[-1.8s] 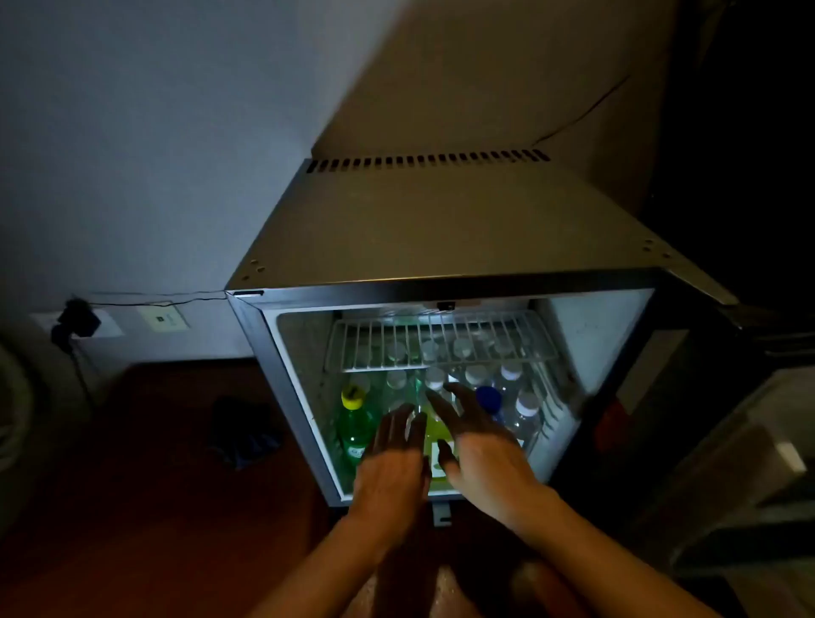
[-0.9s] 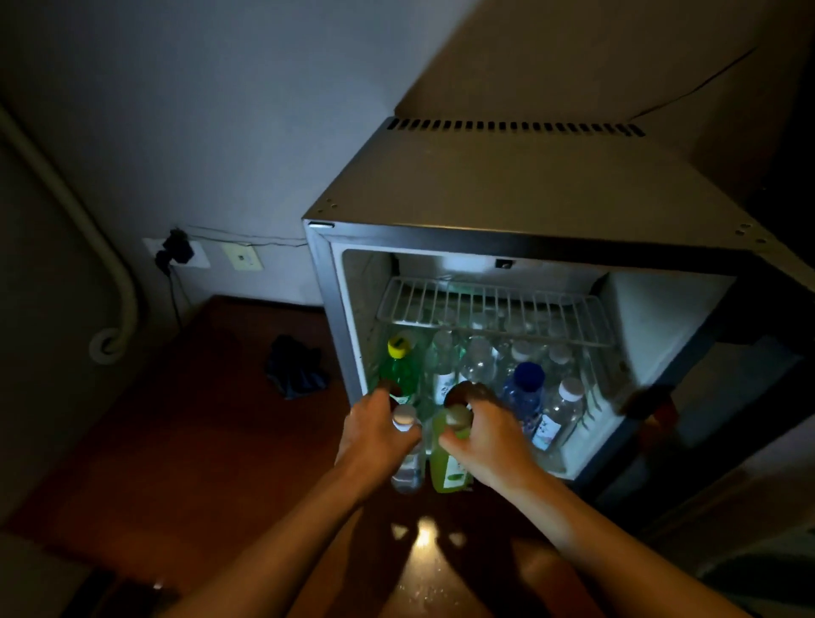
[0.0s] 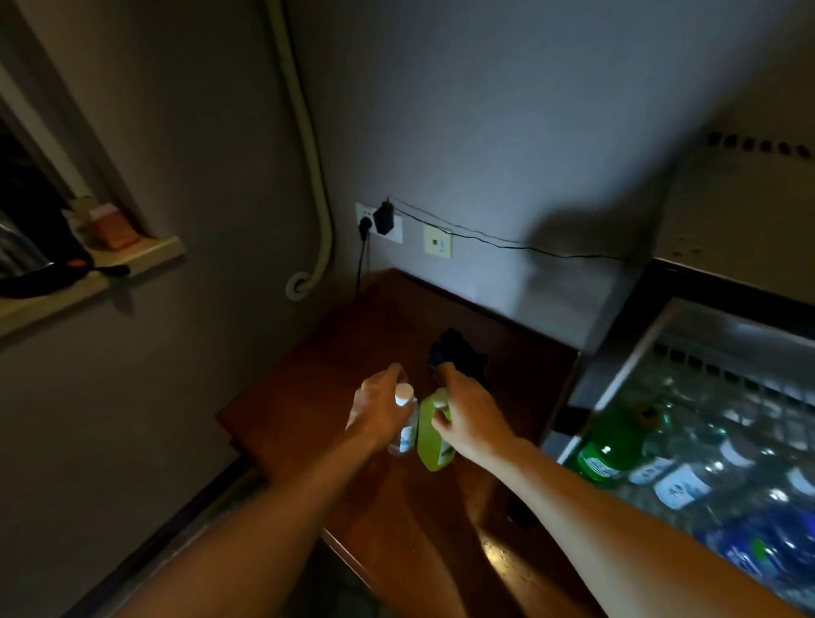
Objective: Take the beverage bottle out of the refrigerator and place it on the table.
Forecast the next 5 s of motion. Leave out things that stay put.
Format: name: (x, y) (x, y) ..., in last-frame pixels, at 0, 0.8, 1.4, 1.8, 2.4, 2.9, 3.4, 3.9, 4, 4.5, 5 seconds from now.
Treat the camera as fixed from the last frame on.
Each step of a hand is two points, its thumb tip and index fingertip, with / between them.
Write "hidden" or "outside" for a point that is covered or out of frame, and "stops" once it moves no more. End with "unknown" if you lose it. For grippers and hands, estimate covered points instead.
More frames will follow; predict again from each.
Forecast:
clear water bottle with white cap: (402, 420) (386, 376) (382, 369) stops
square yellow-green drink bottle: (434, 431) (418, 383) (426, 396) stops
green Sprite bottle with yellow cap: (616, 443) (616, 443) (616, 443) (616, 443) (610, 463) (611, 530) (616, 538) (612, 548) (602, 549) (513, 523) (413, 449)
blue drink bottle with blue cap: (762, 545) (762, 545) (762, 545) (762, 545) (762, 545) (762, 545) (760, 568) (728, 568) (726, 568) (605, 581) (483, 516)
left hand: (415, 396)/(407, 383) (388, 361)/(380, 328) (452, 417)/(441, 383) (547, 513)/(545, 477) (613, 538)/(595, 481) (661, 613)/(626, 549) outside/(629, 548) outside/(612, 563) outside/(605, 558) (545, 573)/(512, 522) (438, 476)/(408, 439)
right hand: (434, 409)/(438, 391) (428, 384)/(416, 344) (479, 465)/(471, 429) (595, 482)/(601, 439) (620, 484)/(643, 460) (778, 549)/outside (766, 567)/outside (686, 593)/(740, 586) (683, 590)/(733, 581) (588, 571)/(604, 547) (462, 508)/(480, 482)

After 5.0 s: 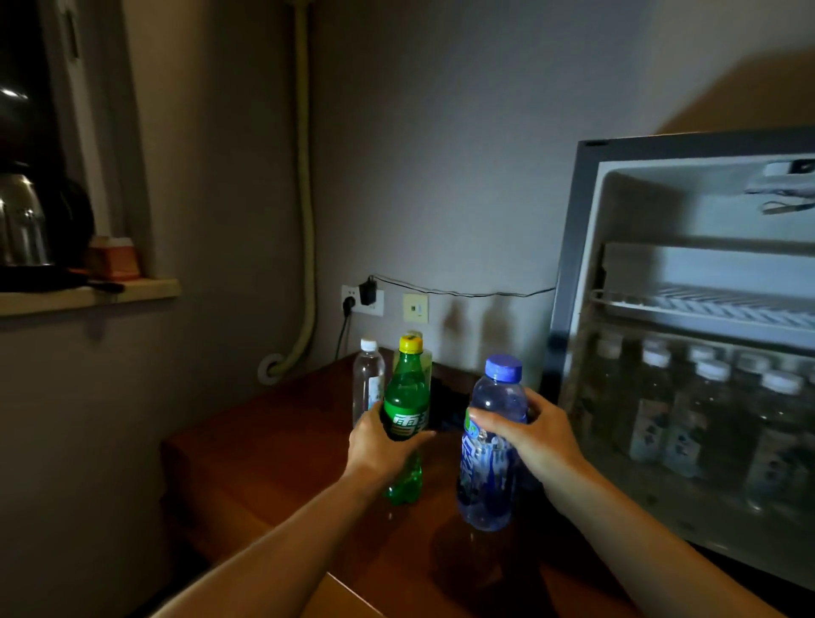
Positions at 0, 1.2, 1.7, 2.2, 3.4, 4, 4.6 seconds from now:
green Sprite bottle with yellow cap: (406, 418) (386, 388) stops
blue drink bottle with blue cap: (492, 443) (356, 423) (304, 402) (314, 391) stops
clear water bottle with white cap: (611, 395) (611, 395) (611, 395) (611, 395) (611, 395) (611, 395) (629, 430)
left hand: (436, 435)/(400, 408) (352, 446)/(352, 414) (305, 430)/(293, 400) (310, 415)/(301, 401) (611, 464)/(601, 418) (645, 483)/(612, 417) (640, 475)/(591, 409)
right hand: (468, 420)/(484, 395) (339, 390)/(369, 378) (307, 424)/(293, 384) (314, 428)/(304, 394) (635, 482)/(628, 422) (624, 397)/(605, 329) (639, 387)/(642, 365)

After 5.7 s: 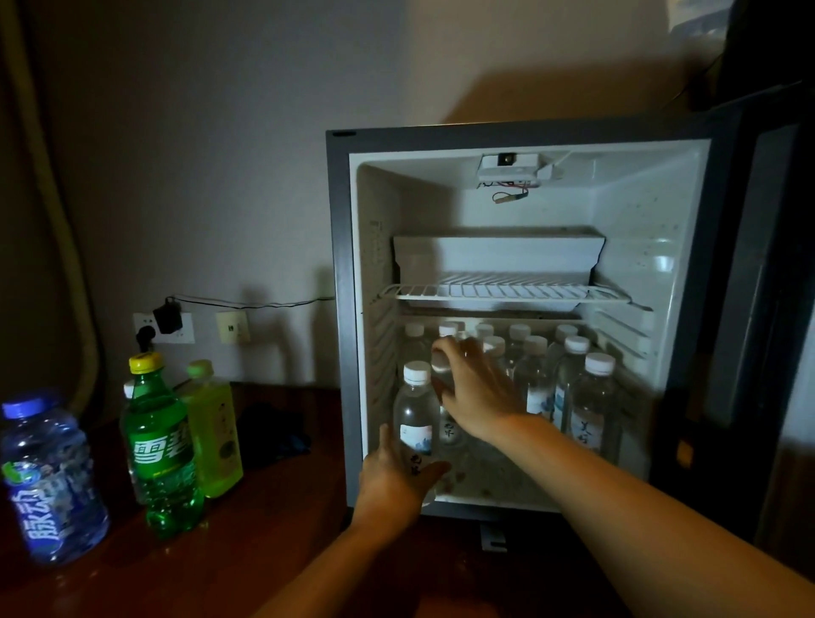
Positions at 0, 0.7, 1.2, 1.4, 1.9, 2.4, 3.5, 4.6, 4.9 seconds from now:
clear water bottle with white cap: (416, 431) (364, 474) (256, 520) (184, 524) (96, 507) (108, 486) stops
clear water bottle with white cap: (447, 398) (427, 455) (322, 496) (269, 497) (200, 506) (182, 512) outside outside outside
left hand: (450, 464)/(411, 430) (397, 468)/(363, 460) (285, 515)/(248, 506) (215, 516)/(169, 518) (127, 506)/(52, 490) (126, 494)/(61, 482) outside (89, 546)/(68, 499) (202, 525)/(182, 470)
right hand: (437, 385)/(434, 344) (400, 385)/(416, 375) (288, 423)/(305, 414) (233, 428)/(250, 417) (164, 448)/(183, 435) (144, 459)/(160, 444) outside (119, 554)/(101, 517) (240, 535)/(243, 457)

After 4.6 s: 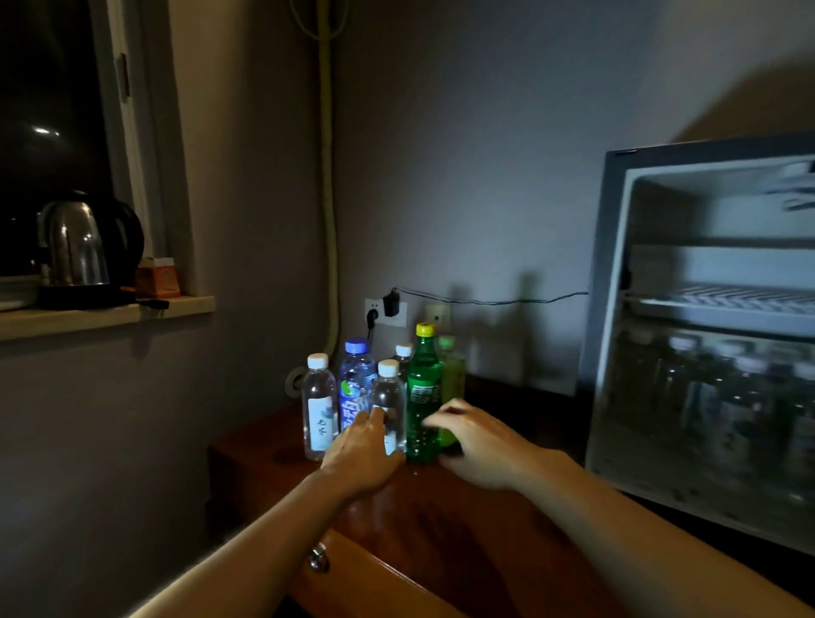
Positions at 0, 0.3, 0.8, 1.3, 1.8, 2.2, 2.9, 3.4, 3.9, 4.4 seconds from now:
clear water bottle with white cap: outside outside outside outside outside (702, 480) (636, 480) (633, 485) (634, 490) (591, 465)
clear water bottle with white cap: (736, 420) (736, 420) (736, 420) (736, 420) (736, 420) (736, 420) (747, 426) (739, 452) (721, 469) (664, 460)
left hand: (403, 445)/(386, 412) (474, 454)/(454, 411) (660, 479)/(632, 426) (769, 517)/(740, 460) outside/(796, 449) (774, 501)/(691, 448) (694, 520)/(634, 451) (687, 527)/(630, 450) (687, 500)/(631, 467) (638, 467)/(590, 445)
right hand: (435, 452)/(419, 426) (516, 466)/(507, 411) (720, 473)/(711, 427) outside outside (781, 404)/(781, 390) (727, 396)/(743, 360) (712, 459)/(729, 421) (720, 395)/(722, 408) (663, 399)/(648, 415)

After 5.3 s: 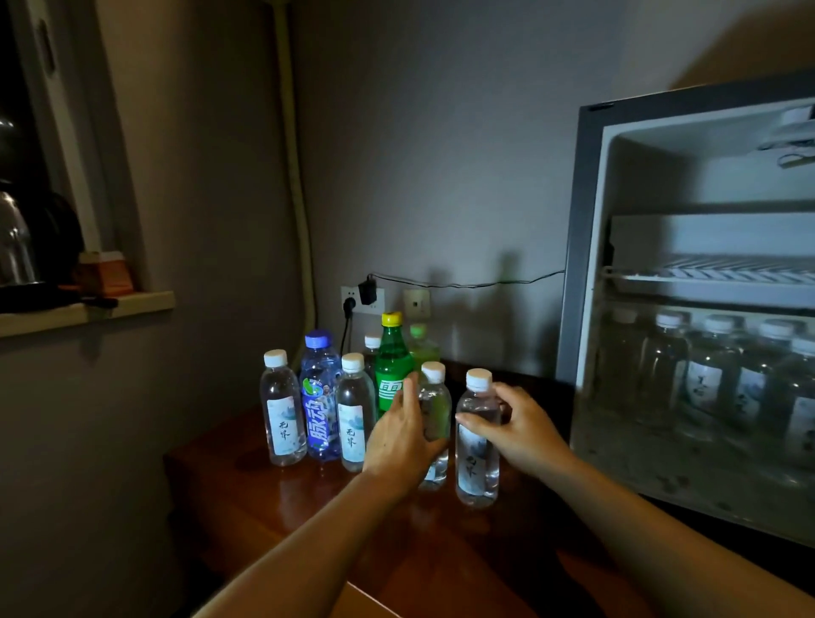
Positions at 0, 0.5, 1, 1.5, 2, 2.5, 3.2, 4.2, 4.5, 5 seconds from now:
clear water bottle with white cap: (433, 424) (452, 389) (446, 402) (445, 393) (444, 405) stops
clear water bottle with white cap: (478, 438) (481, 426) (487, 422) (480, 430) (349, 449) (299, 427) stops
left hand: (449, 430)/(415, 371) (457, 406)/(431, 360) (464, 407)/(428, 379) (440, 406)/(420, 374) (364, 463)/(333, 435) (293, 451)/(286, 428) (403, 452)/(386, 430) (745, 482)/(711, 427) (789, 484)/(753, 435) (805, 486)/(750, 421)
right hand: (457, 420)/(470, 398) (463, 407)/(476, 387) (468, 404)/(481, 384) (457, 422)/(479, 389) (329, 445)/(361, 409) (312, 455)/(278, 412) (433, 462)/(436, 433) (814, 430)/(804, 350) outside/(807, 324) outside

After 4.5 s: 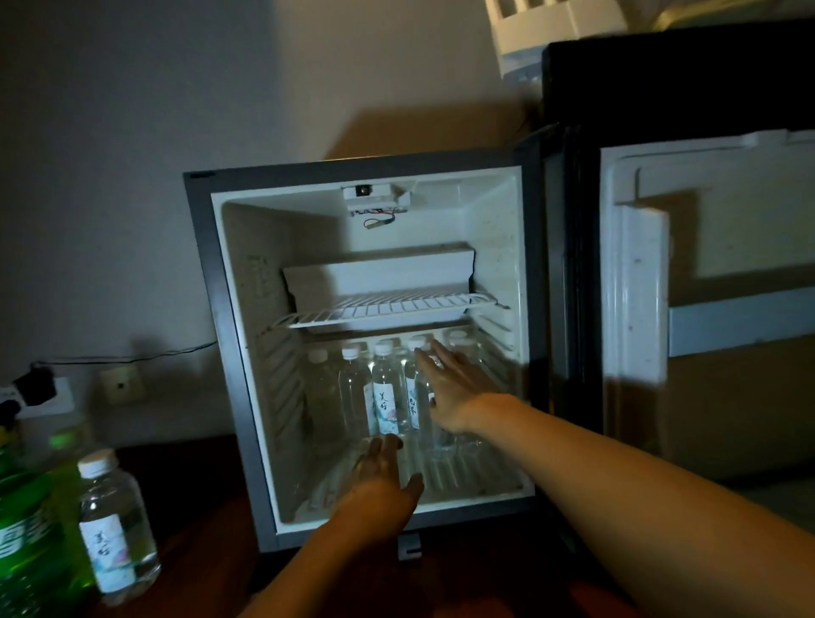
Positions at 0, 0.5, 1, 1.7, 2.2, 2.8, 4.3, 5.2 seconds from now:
clear water bottle with white cap: (439, 405) (440, 428) (406, 450) (368, 433) (368, 432) (321, 480) outside outside
clear water bottle with white cap: hidden hidden hidden (455, 397) (439, 412) (397, 455) (134, 582) outside
left hand: (423, 470)/(405, 436) (429, 468)/(399, 426) (429, 489)/(395, 435) (393, 470)/(359, 441) (396, 471)/(354, 443) (352, 521)/(329, 485) outside outside
right hand: (447, 407)/(415, 340) (422, 383)/(419, 359) (396, 389)/(399, 371) (433, 409)/(481, 374) (415, 413)/(443, 410) (380, 478)/(381, 455) outside/(102, 572) outside

